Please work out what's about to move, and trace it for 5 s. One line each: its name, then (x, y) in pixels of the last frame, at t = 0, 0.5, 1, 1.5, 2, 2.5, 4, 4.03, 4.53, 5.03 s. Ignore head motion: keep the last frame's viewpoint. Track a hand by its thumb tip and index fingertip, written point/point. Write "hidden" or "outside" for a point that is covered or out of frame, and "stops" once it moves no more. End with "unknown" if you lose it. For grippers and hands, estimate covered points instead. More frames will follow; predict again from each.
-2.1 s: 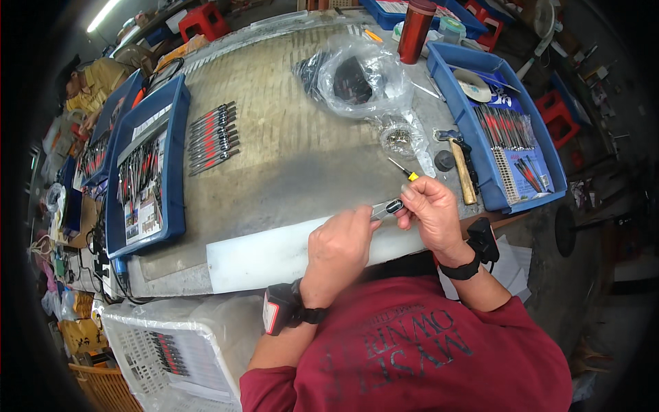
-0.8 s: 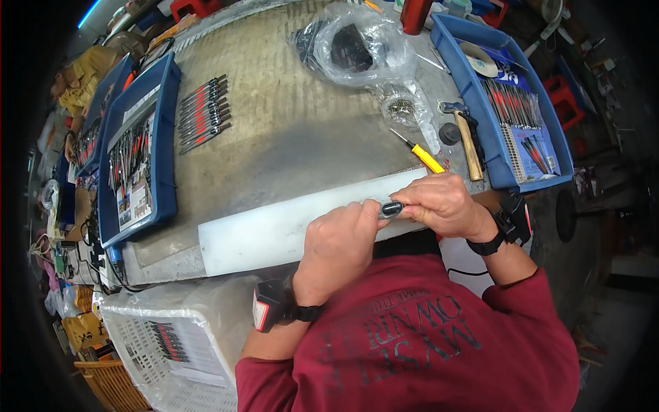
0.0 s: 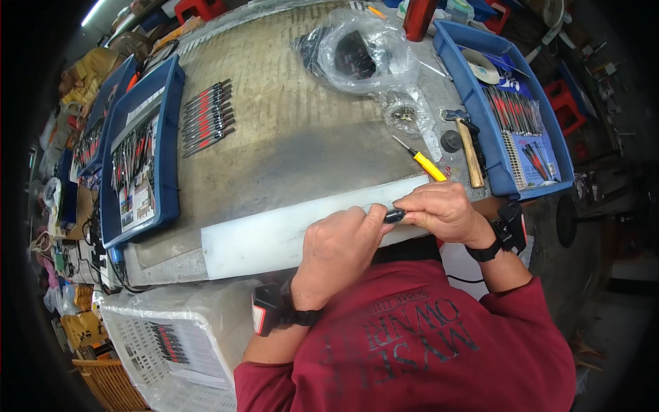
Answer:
black and red tool with black end fitting: (385, 218) (386, 218) (385, 214) (379, 203) stops
left hand: (381, 229)/(380, 209) (386, 227)/(379, 216) (381, 226)/(381, 210) (375, 213)/(372, 200) (374, 210)/(365, 201) stops
right hand: (401, 219)/(398, 206) (404, 218)/(400, 207) (401, 214)/(399, 203) (403, 199)/(398, 180) (424, 128)/(424, 123) (412, 122)/(414, 120) (412, 119)/(416, 120) (412, 119)/(416, 119) (416, 118)/(416, 118) (417, 115)/(417, 114)

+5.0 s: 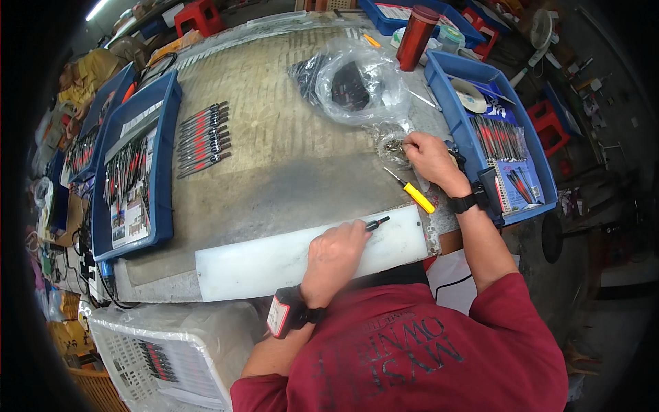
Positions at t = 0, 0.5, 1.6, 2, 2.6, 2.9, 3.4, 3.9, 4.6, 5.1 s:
right hand: (407, 145)/(407, 145) (379, 219)/(379, 218) (386, 223)/(383, 222) (384, 225)/(380, 217) (375, 223)/(377, 219) (386, 213)/(385, 206) (403, 152)/(405, 151) (411, 151)/(406, 146) (386, 222)/(387, 218) (381, 223)/(382, 218)

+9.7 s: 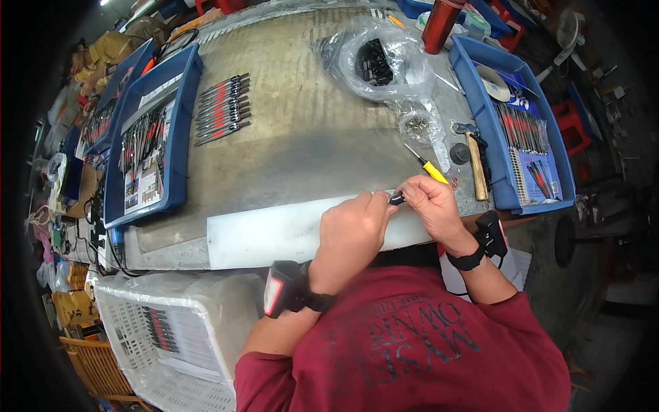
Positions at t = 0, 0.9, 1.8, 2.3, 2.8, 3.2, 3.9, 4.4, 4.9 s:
black and red tool with black end fitting: (393, 200) (392, 212) (390, 211) (391, 212) (388, 209) (390, 207) (385, 203) (381, 203) (365, 183)
left hand: (387, 211)/(382, 200) (393, 206)/(373, 218) (387, 199)/(371, 218) (392, 206)/(368, 220) (384, 196)/(370, 215) (388, 202)/(366, 215) (382, 197)/(364, 211) (376, 214)/(370, 202) (360, 189)/(349, 184)
right hand: (400, 192)/(396, 194) (395, 217)/(396, 208) (397, 214)/(396, 204) (393, 217)/(394, 209) (395, 214)/(395, 204) (393, 213)/(394, 205) (392, 208)/(390, 199) (392, 205)/(390, 196) (393, 194)/(392, 176)

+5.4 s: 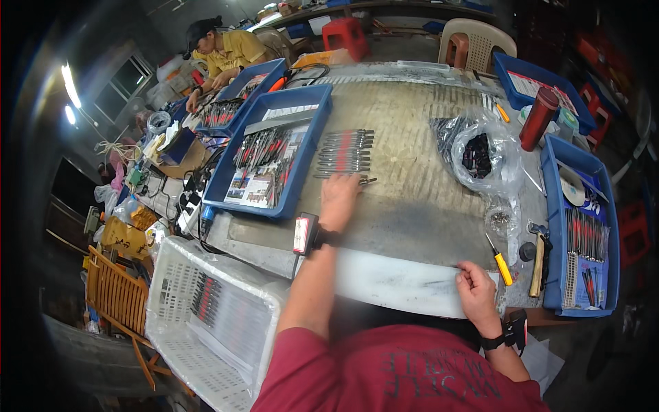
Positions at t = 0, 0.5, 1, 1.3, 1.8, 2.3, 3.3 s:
black and red tool with black end fitting: (356, 180) (343, 181) stops
left hand: (360, 188)/(358, 181) (347, 187)/(349, 182) (350, 180)/(349, 173) (325, 140)/(320, 139) (273, 189)/(271, 186) (270, 168)/(270, 169) (475, 257)/(474, 248)
right hand: (459, 277)/(461, 265) (460, 278)/(461, 268) (462, 277)/(462, 267) (464, 276)/(464, 266) (465, 276)/(466, 266) (467, 277)/(467, 268) (482, 273)/(480, 269)

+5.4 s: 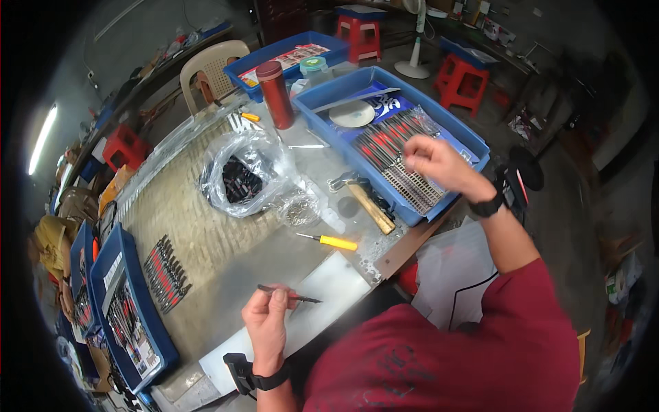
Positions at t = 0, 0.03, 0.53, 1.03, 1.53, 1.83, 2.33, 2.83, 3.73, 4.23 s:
black and red metal tool half: (290, 296) (293, 294) (310, 297) (302, 294) (307, 294) (309, 294) (310, 294) (314, 304) (305, 279) (294, 279)
black and red metal tool half: hidden hidden (315, 281) (314, 288) (311, 290) (311, 292) (313, 293) (316, 302) (307, 278) (297, 280)
left hand: (281, 289)/(287, 290) (284, 289)/(289, 290) (305, 284)/(308, 283) (296, 286)/(302, 285) (303, 287)/(307, 281) (305, 286)/(310, 283) (306, 283)/(313, 292) (317, 295)/(315, 302) (308, 286)/(297, 279) (299, 286)/(290, 282)
right hand: (409, 164)/(410, 163) (402, 177)/(403, 175) (315, 292)/(318, 280) (318, 294)/(314, 292) (314, 293)/(312, 293) (313, 294)/(312, 296) (315, 295)/(314, 297) (316, 283)/(313, 277) (305, 264)/(312, 271) (263, 181)/(264, 177)

